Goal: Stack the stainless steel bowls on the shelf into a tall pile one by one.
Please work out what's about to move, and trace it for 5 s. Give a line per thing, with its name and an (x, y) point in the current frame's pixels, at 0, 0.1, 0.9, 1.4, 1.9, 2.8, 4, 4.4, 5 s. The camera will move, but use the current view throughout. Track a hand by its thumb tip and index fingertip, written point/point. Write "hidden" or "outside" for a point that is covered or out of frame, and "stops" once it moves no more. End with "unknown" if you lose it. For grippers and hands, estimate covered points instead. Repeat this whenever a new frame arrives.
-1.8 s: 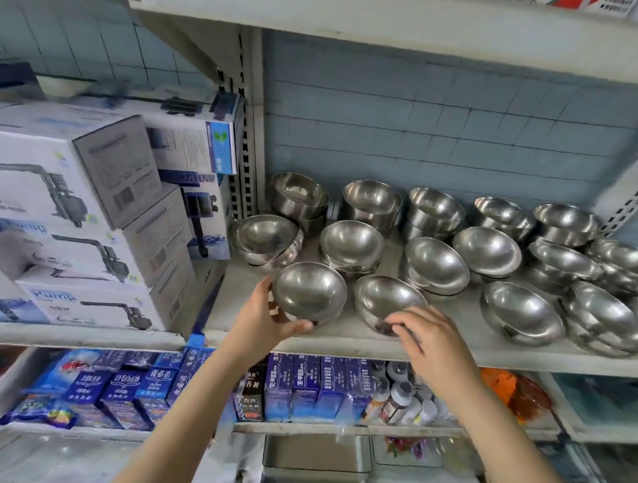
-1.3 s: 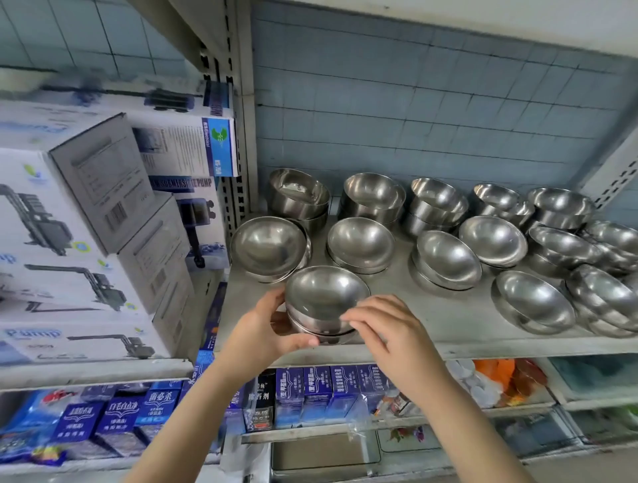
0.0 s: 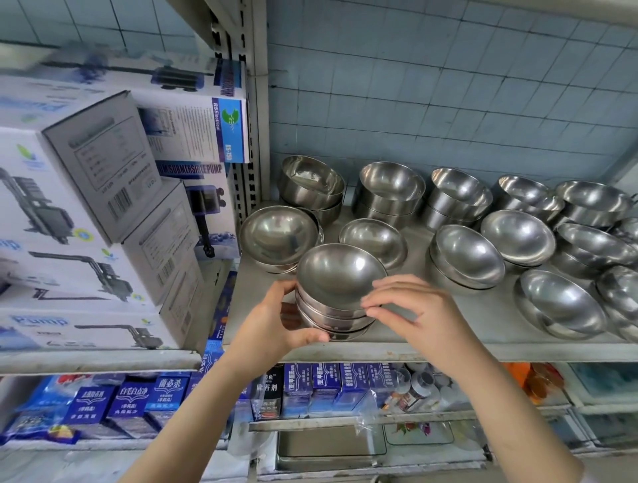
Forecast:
shallow steel bowl: (331, 324) (332, 323) (339, 320) (356, 309) (369, 298) (371, 298) (377, 274) stops
shallow steel bowl: (335, 309) (335, 309) (342, 307) (359, 299) (372, 289) (374, 289) (380, 264) stops
shallow steel bowl: (341, 280) (341, 279) (346, 279) (362, 287) (374, 278) (378, 278) (385, 254) stops
shallow steel bowl: (373, 243) (373, 243) (397, 219) (368, 258) (377, 252) (381, 265) (391, 243) stops
shallow steel bowl: (469, 255) (469, 255) (469, 255) (469, 255) (467, 253) (388, 237) (399, 218) stops
shallow steel bowl: (278, 235) (278, 235) (278, 235) (278, 235) (278, 235) (278, 235) (278, 235) (282, 243) (299, 257)
shallow steel bowl: (286, 263) (286, 263) hidden hidden hidden hidden hidden (288, 271) (297, 284)
left hand: (330, 341)/(303, 282) (330, 341)/(302, 282) (338, 341)/(306, 283) (364, 328)/(322, 275) (376, 318)/(331, 266) (380, 311)/(340, 255) (337, 300)/(326, 290) (312, 281)/(243, 231) (304, 296)/(259, 245)
right hand: (368, 310)/(359, 302) (372, 306)/(361, 284) (428, 256)/(424, 251) (400, 289)/(393, 275) (475, 279)/(467, 268) (413, 277)/(439, 216) (415, 275)/(429, 242) (434, 288)/(450, 269) (462, 315)/(466, 306)

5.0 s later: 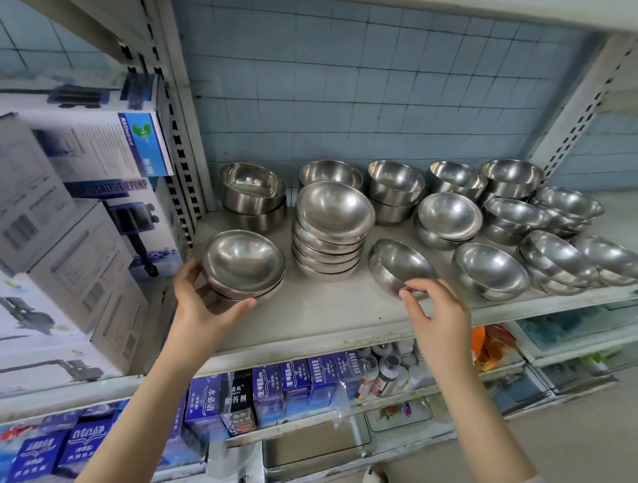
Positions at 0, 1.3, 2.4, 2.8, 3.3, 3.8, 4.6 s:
shallow steel bowl: (402, 268) (230, 263) (478, 254) (458, 249) (464, 264) (472, 264) (475, 266)
shallow steel bowl: (243, 263) (253, 289) (436, 284) (422, 279) (426, 282) (430, 281) (432, 282)
shallow steel bowl: (246, 290) (252, 303) (434, 296) (421, 291) (425, 293) (429, 292) (432, 292)
shallow steel bowl: (490, 270) (490, 270) (500, 266) (503, 249) (429, 245) (420, 246) (426, 260)
shallow steel bowl: (450, 216) (450, 216) (450, 216) (450, 216) (450, 216) (452, 217) (438, 233)
left hand: (253, 300)/(201, 256) (264, 317)/(230, 264) (446, 311)/(404, 262) (431, 306)/(386, 261) (444, 301)/(389, 258) (448, 299)/(383, 252) (435, 300)/(382, 236)
right hand: (404, 295)/(407, 286) (274, 289)/(273, 260) (493, 291)/(482, 286) (536, 254)/(524, 250) (462, 263)/(452, 265) (470, 245)/(461, 236) (470, 250)/(459, 249)

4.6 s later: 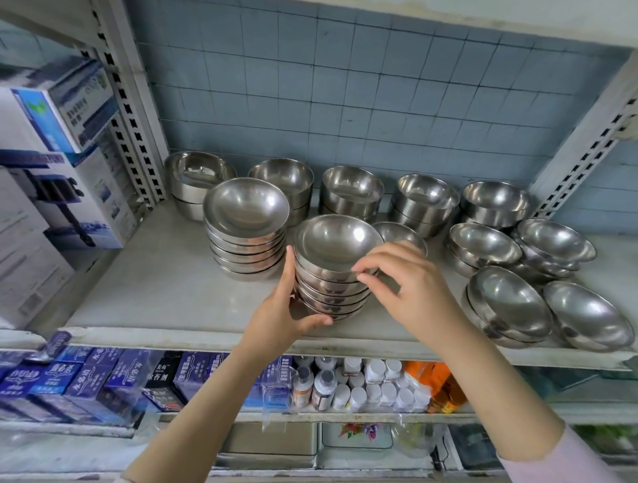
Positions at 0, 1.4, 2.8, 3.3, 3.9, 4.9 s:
shallow steel bowl: (333, 289) (330, 288) (357, 281) (331, 297) (217, 321) (162, 264)
shallow steel bowl: (331, 300) (330, 298) (355, 291) (329, 307) (218, 334) (167, 274)
shallow steel bowl: (330, 311) (330, 307) (354, 302) (328, 318) (220, 346) (171, 283)
shallow steel bowl: (335, 276) (323, 279) (368, 269) (337, 285) (202, 307) (144, 253)
shallow steel bowl: (339, 248) (330, 263) (366, 256) (338, 270) (208, 289) (143, 243)
shallow steel bowl: (401, 240) (336, 235) (368, 231) (339, 240) (215, 256) (141, 211)
left hand: (335, 319)/(288, 243) (327, 295)/(305, 246) (370, 306)/(343, 262) (345, 317)/(318, 269) (164, 356)/(178, 280) (124, 267)/(101, 200)
right hand: (359, 272)/(354, 269) (352, 264)/(355, 224) (394, 295)/(399, 246) (365, 306)/(367, 252) (202, 346)/(240, 271) (126, 245)/(149, 233)

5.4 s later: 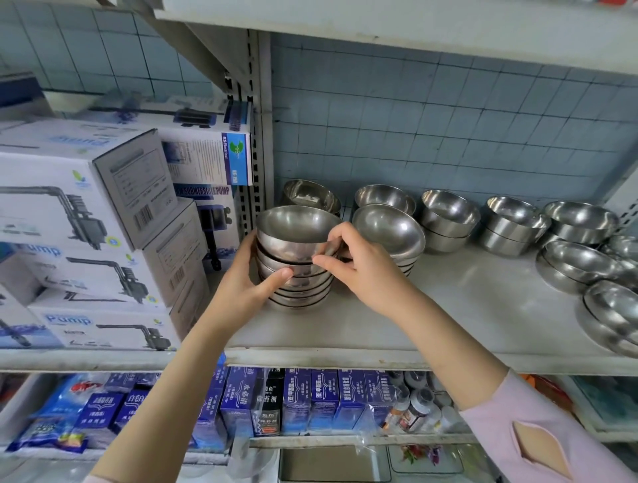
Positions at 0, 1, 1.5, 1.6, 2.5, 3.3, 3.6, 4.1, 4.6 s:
shallow steel bowl: (294, 262) (287, 246) stops
shallow steel bowl: (298, 232) (397, 207) (498, 278) (488, 287) (470, 306) (471, 300) (468, 300) (466, 301) (449, 302)
pair of nested steel bowls: (612, 317) (612, 317) (612, 317) (616, 317) (481, 275) (475, 272) (472, 272) (471, 284) (454, 284)
pair of nested steel bowls: (575, 266) (575, 266) (575, 266) (575, 266) (575, 266) (579, 264) (575, 248) (499, 250) (466, 250)
left hand: (290, 270)/(264, 224) (408, 253)/(338, 165) (533, 306)/(472, 249) (521, 316)/(465, 262) (503, 322)/(468, 275) (511, 319)/(459, 279) (503, 318)/(458, 278) (494, 315)/(455, 273) (467, 319)/(433, 282)
right hand: (312, 259)/(328, 248) (427, 250)/(445, 208) (611, 321)/(611, 302) (608, 338)/(608, 328) (511, 305)/(505, 294) (580, 294)/(576, 277) (576, 277)/(583, 270) (519, 281)/(513, 269) (498, 289)/(500, 242)

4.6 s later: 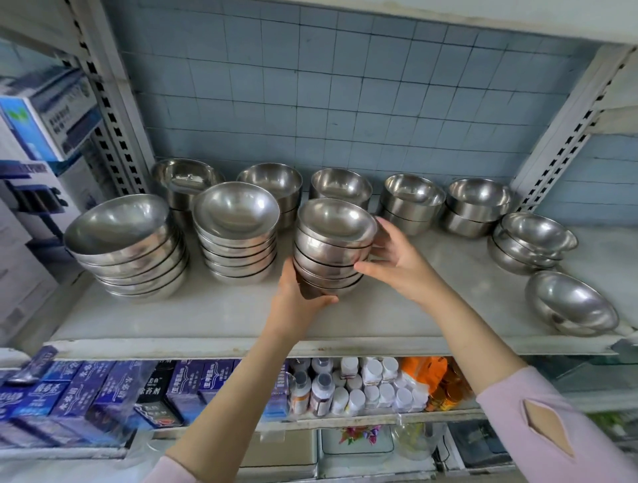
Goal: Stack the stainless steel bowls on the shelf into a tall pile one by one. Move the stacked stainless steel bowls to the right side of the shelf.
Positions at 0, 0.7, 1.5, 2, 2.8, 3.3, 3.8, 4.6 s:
shallow steel bowl: (571, 302) (571, 302) (571, 302) (571, 302) (520, 302) (451, 274) (443, 292) (453, 288)
small steel bowl: (538, 232) (538, 232) (538, 232) (538, 232) (538, 232) (543, 234) (481, 259) (462, 263)
left hand: (336, 302)/(308, 265) (332, 290)/(287, 238) (328, 280)/(291, 235) (324, 290)/(291, 273) (566, 335)/(513, 264) (506, 304)/(422, 256) (493, 308)/(434, 265) (495, 303)/(432, 262)
right hand: (353, 270)/(368, 221) (333, 259)/(361, 205) (330, 244)/(354, 199) (363, 239)/(382, 203) (616, 289)/(589, 279) (541, 255)/(570, 223) (497, 285)/(496, 232) (532, 257)/(552, 221)

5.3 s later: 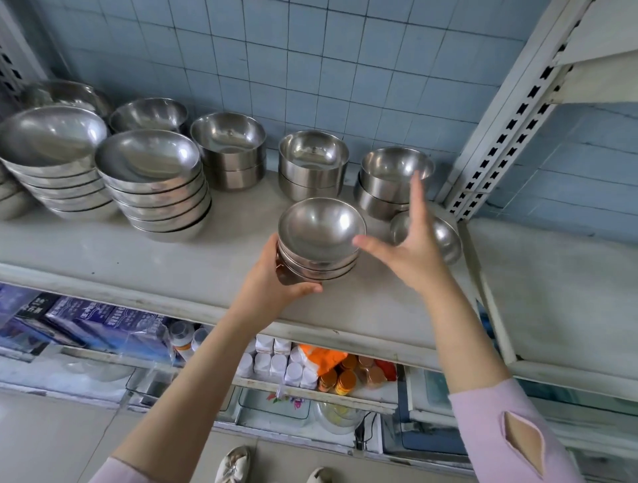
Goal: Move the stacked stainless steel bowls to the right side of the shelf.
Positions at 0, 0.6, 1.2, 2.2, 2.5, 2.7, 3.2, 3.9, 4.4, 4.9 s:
shallow steel bowl: (315, 271) (314, 271) (284, 269) (248, 253) stops
small steel bowl: (318, 258) (316, 260) (290, 259) (247, 242) stops
small steel bowl: (322, 232) (321, 233) (295, 246) (247, 229) stops
small steel bowl: (429, 237) (409, 196) (298, 218) (247, 200) stops
pair of deep steel bowls: (393, 180) (393, 180) (393, 180) (393, 180) (393, 180) (395, 181) (422, 223) (438, 241) (435, 243) (438, 285)
deep steel bowl: (313, 157) (313, 157) (313, 157) (313, 157) (313, 157) (313, 157) (334, 175) (353, 209) (355, 205) (461, 224)
deep steel bowl: (310, 188) (310, 188) (310, 188) (310, 188) (310, 188) (310, 188) (332, 208) (350, 247) (356, 247) (356, 247)
left hand: (323, 291)/(297, 233) (327, 291)/(294, 234) (298, 290)/(272, 231) (261, 292)/(253, 278) (354, 242)/(302, 204) (351, 209)/(284, 190) (352, 210)/(301, 181) (375, 252)/(315, 209) (378, 234)/(321, 188) (477, 261)/(429, 190)
right hand: (352, 238)/(413, 174) (386, 222)/(440, 174) (275, 254)/(322, 179) (394, 207)/(432, 190) (382, 198)/(436, 168) (378, 207)/(420, 168) (413, 260)/(443, 207) (427, 278)/(456, 230) (418, 284)/(453, 233) (418, 304)/(454, 248)

